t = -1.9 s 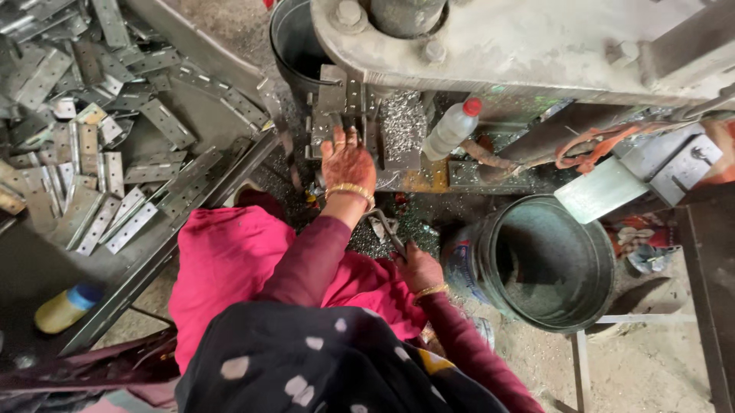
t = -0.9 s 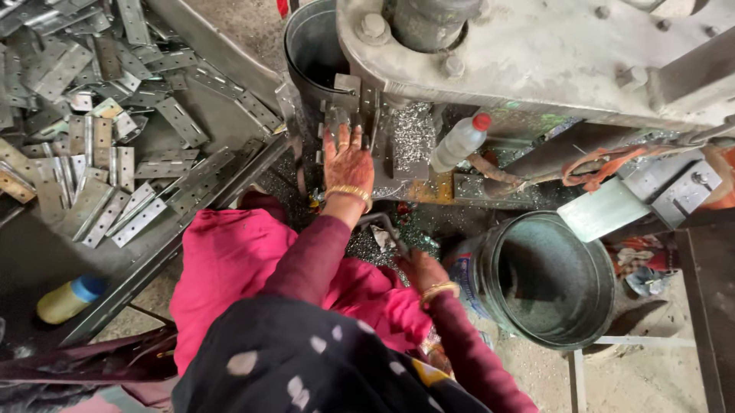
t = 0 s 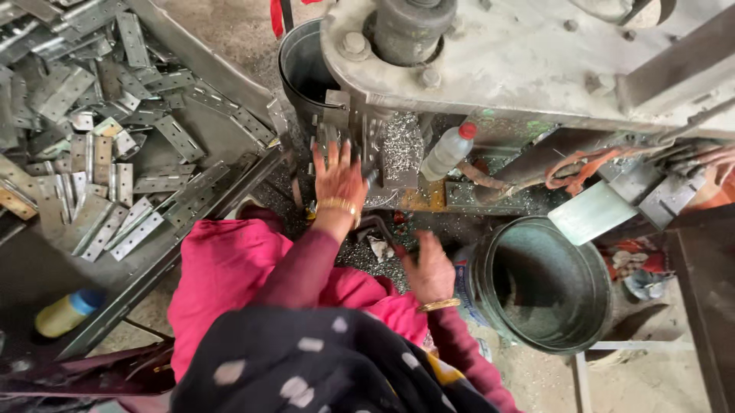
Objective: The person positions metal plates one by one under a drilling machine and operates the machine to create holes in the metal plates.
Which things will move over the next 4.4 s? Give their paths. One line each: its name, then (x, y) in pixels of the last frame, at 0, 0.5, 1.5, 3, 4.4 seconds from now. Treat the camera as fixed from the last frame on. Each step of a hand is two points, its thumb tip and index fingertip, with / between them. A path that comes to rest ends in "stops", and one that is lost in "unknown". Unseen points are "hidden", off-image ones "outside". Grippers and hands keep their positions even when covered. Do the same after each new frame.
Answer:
left hand: (370, 176)/(355, 159) (381, 179)/(374, 178) (360, 173)/(360, 159) (268, 155)/(263, 158) (364, 176)/(349, 151)
right hand: (404, 253)/(419, 233) (400, 250)/(417, 236) (391, 268)/(403, 271) (424, 250)/(429, 239) (396, 247)/(411, 229)

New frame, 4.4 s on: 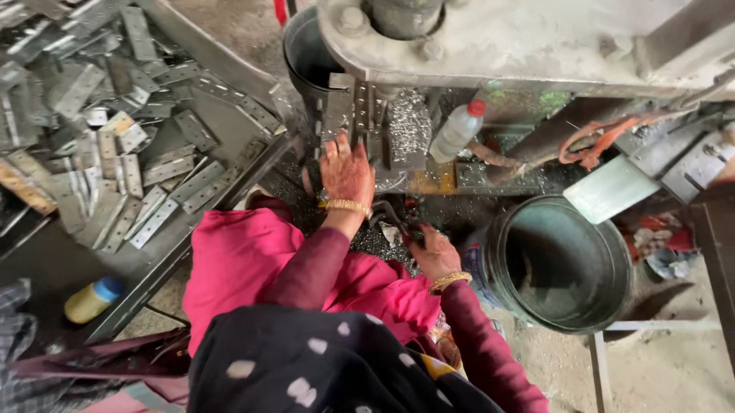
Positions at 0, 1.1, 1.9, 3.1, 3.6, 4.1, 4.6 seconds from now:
bent metal machine lever: (396, 220) (402, 234) (394, 238) (398, 218) (398, 233) (397, 230) (393, 240)
steel hinge plate: (363, 143) (371, 139) (362, 128) (369, 159) (370, 149) (367, 148) (363, 142)
left hand: (370, 169)/(354, 145) (370, 167)/(368, 158) (365, 149)/(364, 137) (365, 190)/(365, 180) (366, 171)/(365, 156) (366, 171)/(364, 156) (364, 163)/(361, 148)
right hand: (405, 239)/(420, 221) (400, 258)/(412, 261) (398, 259)/(411, 261) (403, 231)/(420, 210) (400, 250)/(412, 254) (404, 252)/(416, 256) (394, 257)/(408, 260)

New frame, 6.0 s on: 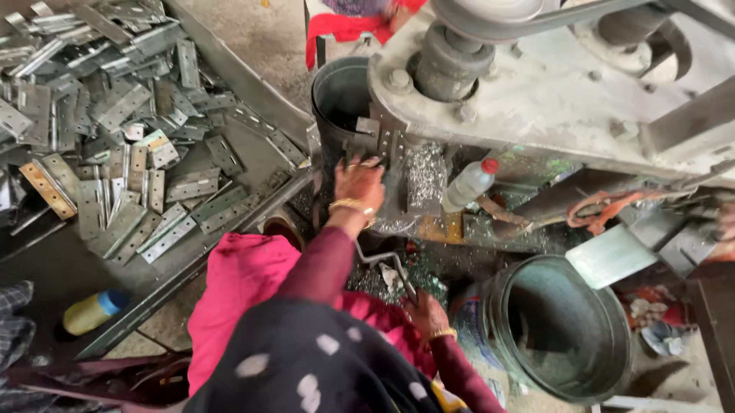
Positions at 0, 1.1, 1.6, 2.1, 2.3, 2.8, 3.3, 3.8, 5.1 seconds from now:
bent metal machine lever: (402, 272) (402, 242) (404, 244) (406, 249) (407, 252) (416, 271) (399, 249) (399, 256) (400, 266)
steel hinge plate: (226, 210) (212, 206) (203, 202) (194, 191) (204, 190) (422, 236) (381, 176) (380, 165) (378, 149)
left hand: (380, 185)/(383, 169) (243, 192)/(247, 175) (209, 202)/(208, 188) (199, 199)/(190, 182) (210, 182)/(205, 173) (404, 238)/(409, 213) (380, 200)/(376, 186) (377, 183)/(375, 172) (382, 173)/(383, 157)
right hand: (407, 301)/(419, 297) (419, 254)/(428, 246) (416, 259)/(426, 248) (414, 269)/(423, 261) (415, 271)/(425, 262) (435, 263)/(451, 249) (399, 277)/(414, 253) (408, 287)/(414, 287) (401, 291)/(412, 287)

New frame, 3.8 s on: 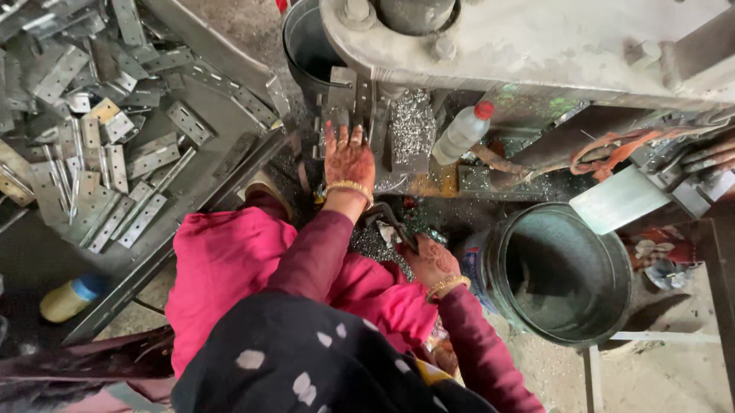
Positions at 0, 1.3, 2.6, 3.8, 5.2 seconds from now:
bent metal machine lever: (396, 224) (397, 234) (396, 225) (398, 240) (393, 234)
steel hinge plate: (363, 128) (362, 110) (359, 156) (367, 144) hidden
left hand: (365, 148)/(363, 136) (370, 137)/(370, 119) (366, 169)/(364, 149) (369, 168)/(366, 155) (314, 147)/(308, 120)
right hand: (407, 255)/(413, 255) (400, 260)/(411, 255) (397, 243)/(414, 227) (397, 269)/(407, 264) (411, 260)/(435, 239)

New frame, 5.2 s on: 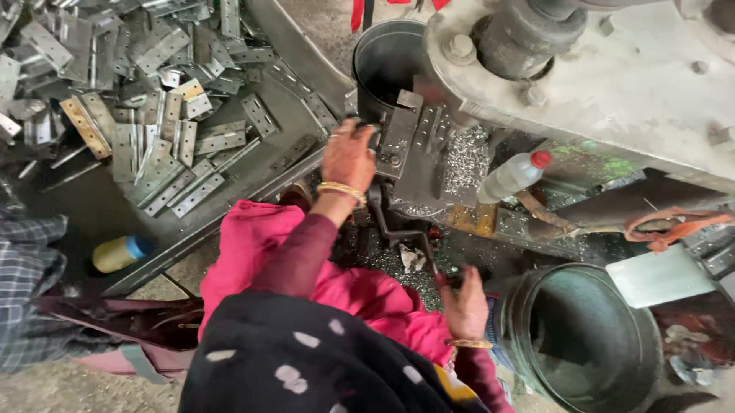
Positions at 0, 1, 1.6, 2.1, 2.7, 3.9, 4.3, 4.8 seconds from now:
bent metal machine lever: (428, 251) (436, 240) (435, 240) (420, 256) (425, 265) (427, 253) (422, 259) (444, 255)
dark steel hinge plate: (295, 151) (461, 213) (416, 151) (410, 156) (419, 165) (421, 145) (419, 140) (421, 199)
left hand: (368, 153)/(368, 128) (460, 225)/(459, 197) (416, 170)/(410, 137) (411, 179)/(407, 165) (408, 192)/(409, 176) (418, 162)/(416, 148) (425, 151)/(422, 138) (412, 218)/(420, 205)
right hand: (442, 279)/(470, 264) (455, 256)/(476, 222) (455, 252)/(468, 236) (423, 277)/(437, 276) (423, 290)/(435, 293) (422, 279)/(434, 278) (417, 285)/(430, 282) (464, 242)/(471, 236)

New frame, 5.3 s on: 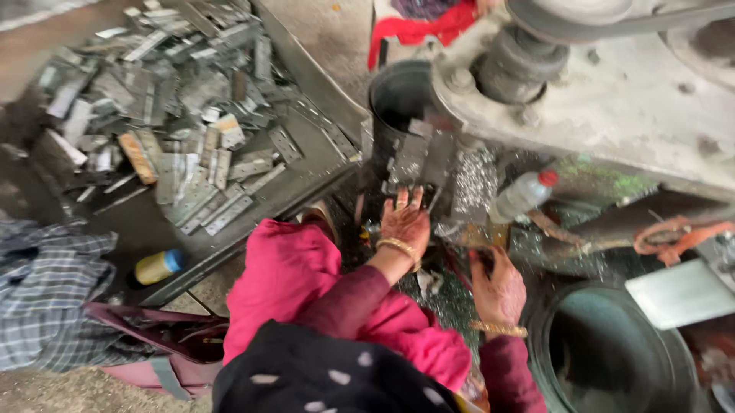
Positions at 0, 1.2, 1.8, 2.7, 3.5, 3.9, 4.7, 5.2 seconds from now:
bent metal machine lever: (454, 264) (440, 266) (444, 272) (449, 252) (455, 251) (439, 273) (440, 268) (439, 267)
dark steel hinge plate: (427, 197) (433, 162) (437, 155) hidden hidden hidden hidden hidden
steel hinge plate: (339, 140) (339, 140) (339, 140) (330, 147) (436, 185) (433, 166) (429, 161) (430, 160)
left hand: (420, 225)/(422, 214) (431, 183)/(429, 170) (433, 175)/(434, 156) (326, 157)/(328, 154) (434, 216)/(435, 199) (427, 194)/(425, 185) (427, 183)/(428, 170) (425, 187)/(423, 181)
right hand: (472, 256)/(491, 247) (442, 291)/(453, 298) (438, 300)/(449, 303) (475, 247)/(483, 242) (473, 252)/(482, 244) (436, 300)/(450, 299) (439, 288)/(453, 292) (435, 295)/(448, 299)

